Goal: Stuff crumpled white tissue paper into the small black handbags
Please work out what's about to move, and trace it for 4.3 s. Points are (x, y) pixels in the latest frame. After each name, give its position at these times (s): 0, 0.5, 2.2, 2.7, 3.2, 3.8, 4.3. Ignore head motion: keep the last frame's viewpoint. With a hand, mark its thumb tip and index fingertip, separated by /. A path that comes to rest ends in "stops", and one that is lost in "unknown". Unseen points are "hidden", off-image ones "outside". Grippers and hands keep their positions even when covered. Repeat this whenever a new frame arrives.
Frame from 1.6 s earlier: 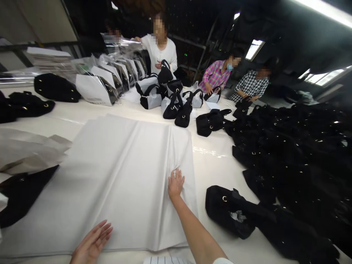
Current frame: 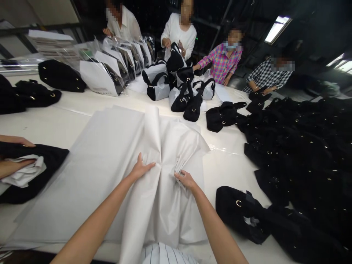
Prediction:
white tissue paper sheet: (162, 172) (183, 175) (245, 215) (205, 206) (289, 253) outside outside
small black handbag: (242, 213) (242, 213) hidden hidden hidden (273, 229) (226, 231)
left hand: (155, 162)/(144, 155) (176, 189)/(183, 172) (230, 234)/(227, 221) (266, 245)/(248, 229) outside (267, 227)/(258, 200) (225, 216)/(223, 206)
right hand: (174, 173)/(175, 173) (182, 181)/(179, 169) unknown

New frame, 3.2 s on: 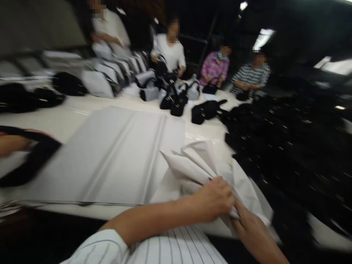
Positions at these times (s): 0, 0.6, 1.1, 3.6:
white tissue paper sheet: (217, 180) (334, 190) (284, 177) hidden
small black handbag: hidden (225, 185) (193, 190) (176, 183)
left hand: (229, 207)/(229, 203) (224, 184)/(219, 166) (190, 175)/(189, 169) (178, 189)/(184, 183)
right hand: (226, 201)/(219, 187) (347, 252)/outside (291, 223)/(314, 209) unknown

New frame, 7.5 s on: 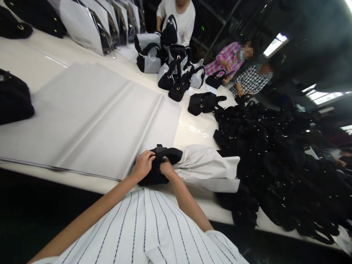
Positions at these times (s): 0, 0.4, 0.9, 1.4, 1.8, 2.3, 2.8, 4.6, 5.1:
white tissue paper sheet: (206, 167) (216, 167) (188, 132) (181, 125) (141, 136) (174, 157) (178, 159) hidden hidden
small black handbag: (158, 165) (164, 168) (177, 181) (177, 182) (175, 183) (173, 186) (172, 187) (172, 174) (173, 179)
left hand: (154, 155)/(156, 156) (164, 160)/(164, 160) (171, 181)/(173, 182) (171, 176)/(177, 166) (168, 170)/(171, 166) (168, 162)/(168, 158) (169, 166)/(170, 162) (176, 172)/(180, 168) (173, 167)/(175, 160)
right hand: (158, 161)/(153, 160) (180, 180)/(180, 175) (182, 166)/(182, 165) (195, 150)/(186, 149) (165, 157)/(167, 143) (187, 183)/(186, 185) (176, 171)/(174, 160) (170, 186)/(166, 185) unknown

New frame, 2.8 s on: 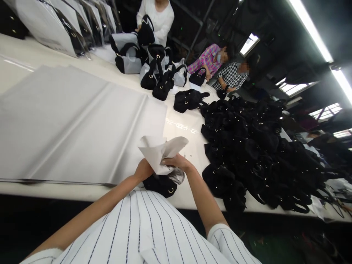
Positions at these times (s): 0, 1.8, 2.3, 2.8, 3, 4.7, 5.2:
small black handbag: (161, 183) (159, 171) (160, 175) (157, 175) (157, 175) (157, 177) (159, 173)
left hand: (156, 164)/(157, 160) (163, 168)/(167, 164) (160, 163)/(161, 157) (151, 170)/(152, 169) (149, 171)/(150, 169) (152, 174)/(161, 165) (150, 177)/(162, 172)
right hand: (161, 166)/(159, 156) (159, 183)/(155, 183) unknown

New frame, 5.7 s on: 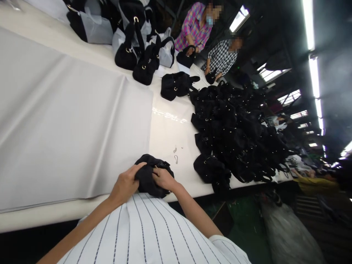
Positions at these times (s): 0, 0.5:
small black handbag: (154, 176) (146, 178)
left hand: (138, 175)/(147, 164) (121, 178)/(127, 163)

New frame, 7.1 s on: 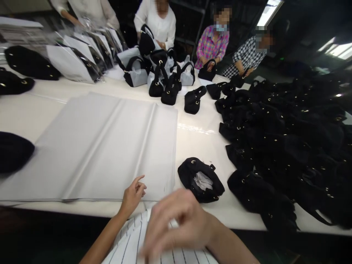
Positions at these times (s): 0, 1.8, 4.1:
white tissue paper sheet: (107, 148) (115, 151) (182, 146)
left hand: (144, 184)/(144, 177) (98, 136)/(94, 135) (151, 160)/(153, 152)
right hand: (149, 209)/(152, 208) (161, 143)/(164, 144) (206, 151)/(205, 151)

